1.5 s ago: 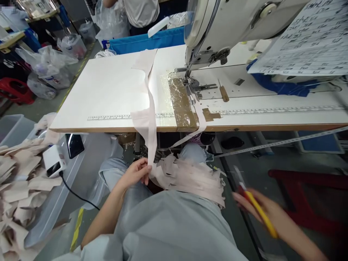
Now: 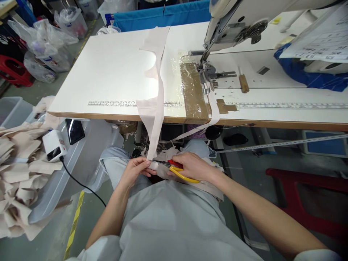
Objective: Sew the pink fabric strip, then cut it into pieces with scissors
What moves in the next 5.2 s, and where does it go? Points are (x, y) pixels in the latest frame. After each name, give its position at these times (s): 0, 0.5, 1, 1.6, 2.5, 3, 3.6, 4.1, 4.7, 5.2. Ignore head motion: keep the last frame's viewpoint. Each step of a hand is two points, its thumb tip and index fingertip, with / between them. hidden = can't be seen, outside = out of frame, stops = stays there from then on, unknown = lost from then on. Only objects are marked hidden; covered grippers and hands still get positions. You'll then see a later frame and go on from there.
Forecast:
scissors with red and yellow handles: (175, 168) (172, 165) (187, 175) (191, 177) (182, 174) (180, 174) (177, 164) (302, 194) (216, 189) (174, 172)
long pink fabric strip: (156, 105) (156, 102) (153, 100) (131, 102) (132, 101) (133, 101) (133, 100) (132, 106) (146, 105) (148, 108)
left hand: (152, 161)/(152, 165) (151, 160)/(152, 163) (144, 140)/(145, 143) (165, 167)/(163, 170) (160, 162)/(159, 167) (160, 164)/(158, 169) (164, 156)/(161, 156) (141, 85)/(136, 91) (151, 163)/(151, 166) (149, 165)/(149, 169)
right hand: (167, 172)/(182, 169) (165, 169)/(177, 168) (177, 175)/(191, 177) (179, 181)/(190, 182) (173, 180)/(189, 177) (169, 178)/(186, 175) (170, 167)/(177, 168) (265, 187)/(260, 191) (208, 191)/(218, 195) (165, 179)/(180, 174)

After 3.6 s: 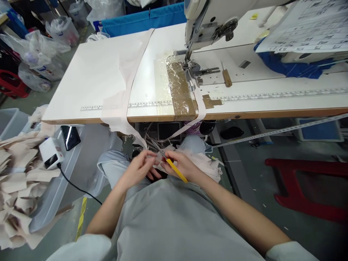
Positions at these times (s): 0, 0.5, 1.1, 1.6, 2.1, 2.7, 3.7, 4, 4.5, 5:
scissors with red and yellow handles: (169, 160) (283, 178) (208, 181) (167, 169) (168, 169) (173, 169) (180, 172) (176, 172) (171, 170) (170, 169)
long pink fabric strip: (121, 103) (122, 109) (135, 106) (137, 109) (137, 108) (139, 96) (123, 105) stops
left hand: (154, 154)/(153, 154) (129, 88)/(124, 94) (144, 162)/(145, 165) (142, 164)/(144, 168) (143, 164)/(145, 168) (135, 146)/(131, 139) (151, 164)/(150, 169) stops
right hand: (162, 165)/(170, 165) (250, 174)/(247, 179) (200, 185)/(211, 188) (159, 176)/(173, 170) (160, 174)/(174, 169) (165, 173)/(179, 169) (169, 176)/(184, 175) (167, 179)/(181, 175) (162, 176)/(178, 171) (162, 175)/(176, 171)

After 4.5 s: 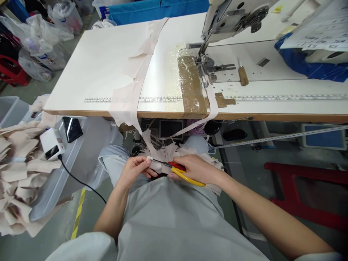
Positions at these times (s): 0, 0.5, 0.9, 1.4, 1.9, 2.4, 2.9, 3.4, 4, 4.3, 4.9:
scissors with red and yellow handles: (176, 169) (175, 168) (182, 164) (347, 192) (264, 199) (175, 170) (171, 166) (170, 164) (183, 171) (196, 170) (186, 172)
long pink fabric strip: (129, 99) (129, 99) (130, 95) (134, 112) (144, 100) (150, 101) (151, 102) (152, 101) (153, 95) (132, 86) (123, 93)
left hand: (153, 160)/(154, 164) (154, 161)/(154, 167) (163, 142)/(159, 143) (137, 84)/(138, 90) (143, 156)/(143, 158) (149, 161)/(149, 164) (148, 159)/(149, 162) (150, 160)/(149, 165) (147, 131)/(146, 130) (125, 154)/(123, 152) (159, 161)/(158, 166)
right hand: (167, 175)/(184, 171) (166, 173)/(181, 170) (173, 164)/(180, 167) (306, 174)/(303, 183) (247, 188)/(260, 194) (166, 175)/(180, 171) (163, 169)/(177, 166) (161, 168)/(174, 166) (173, 171)/(187, 172) (183, 170)/(198, 172) (175, 175)/(188, 174)

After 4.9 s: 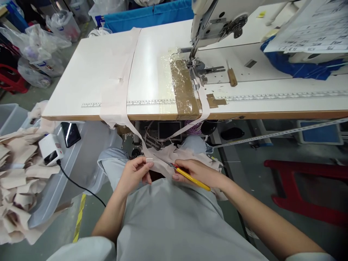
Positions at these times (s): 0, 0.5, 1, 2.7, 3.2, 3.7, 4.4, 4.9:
scissors with red and yellow handles: (182, 172) (174, 169) (172, 168) (216, 184) (169, 166) (167, 165) (177, 168) (192, 168)
long pink fabric strip: (117, 98) (114, 99) (114, 99) (133, 102) (135, 106) (134, 105) (137, 92) (118, 101)
left hand: (154, 162)/(155, 167) (149, 162)/(150, 167) (150, 164)/(151, 168) (146, 160)/(147, 162) (143, 163)/(145, 166) (143, 163)/(145, 166) (137, 136)/(132, 128) (141, 163)/(140, 162)
right hand: (171, 175)/(184, 174) (165, 175)/(180, 169) (164, 173)/(179, 169) (203, 184)/(214, 188) (160, 173)/(174, 165) (160, 170)/(173, 166) (167, 170)/(181, 169) (179, 169)/(192, 171)

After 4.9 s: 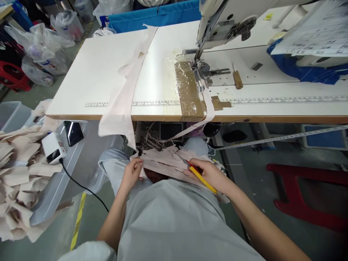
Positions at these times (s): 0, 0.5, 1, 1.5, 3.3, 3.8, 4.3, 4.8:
scissors with red and yellow handles: (195, 171) (187, 176) (180, 172) (179, 172) (231, 193) (173, 171) (171, 169) (175, 170)
long pink fabric strip: (122, 102) (126, 100) (124, 100) (125, 101) (144, 104) (147, 106) (148, 106) (149, 97)
left hand: (143, 164)/(142, 163) (159, 166)/(159, 169) (155, 163)/(155, 167) (155, 163)/(155, 167) (147, 161)/(148, 164) (147, 165)/(148, 169) (147, 166)/(148, 170) (141, 152)/(140, 147)
right hand: (182, 171)/(195, 174) (176, 181)/(188, 179) (171, 179)/(186, 173) (169, 177)/(184, 175) (215, 189)/(226, 194) (164, 178)/(178, 173) (162, 174)/(178, 171) (166, 173)/(181, 171)

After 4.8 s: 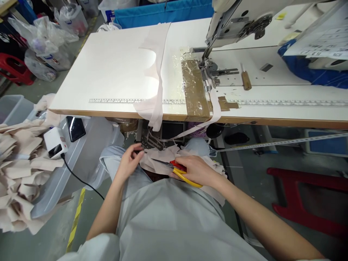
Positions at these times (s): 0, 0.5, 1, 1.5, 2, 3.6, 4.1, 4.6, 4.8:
scissors with red and yellow handles: (178, 170) (200, 173) (201, 174) (196, 174) (188, 171) (217, 174) (207, 177) (197, 179) (194, 179)
long pink fabric strip: (155, 94) (156, 98) (150, 90) (138, 96) (137, 96) (145, 81) (144, 104) (158, 100) (160, 101)
left hand: (145, 150)/(143, 145) (144, 140)/(146, 139) (140, 144)/(140, 144) (163, 166)/(162, 169) (162, 160)/(161, 164) (153, 107)/(153, 100) (144, 88)/(144, 98) (161, 162)/(160, 164) (160, 163)/(159, 167)
right hand: (169, 172)/(184, 171) (187, 172)/(199, 175) (188, 173)/(200, 177) (184, 177)/(195, 178) (179, 177)/(192, 174) (200, 168)/(205, 171) unknown

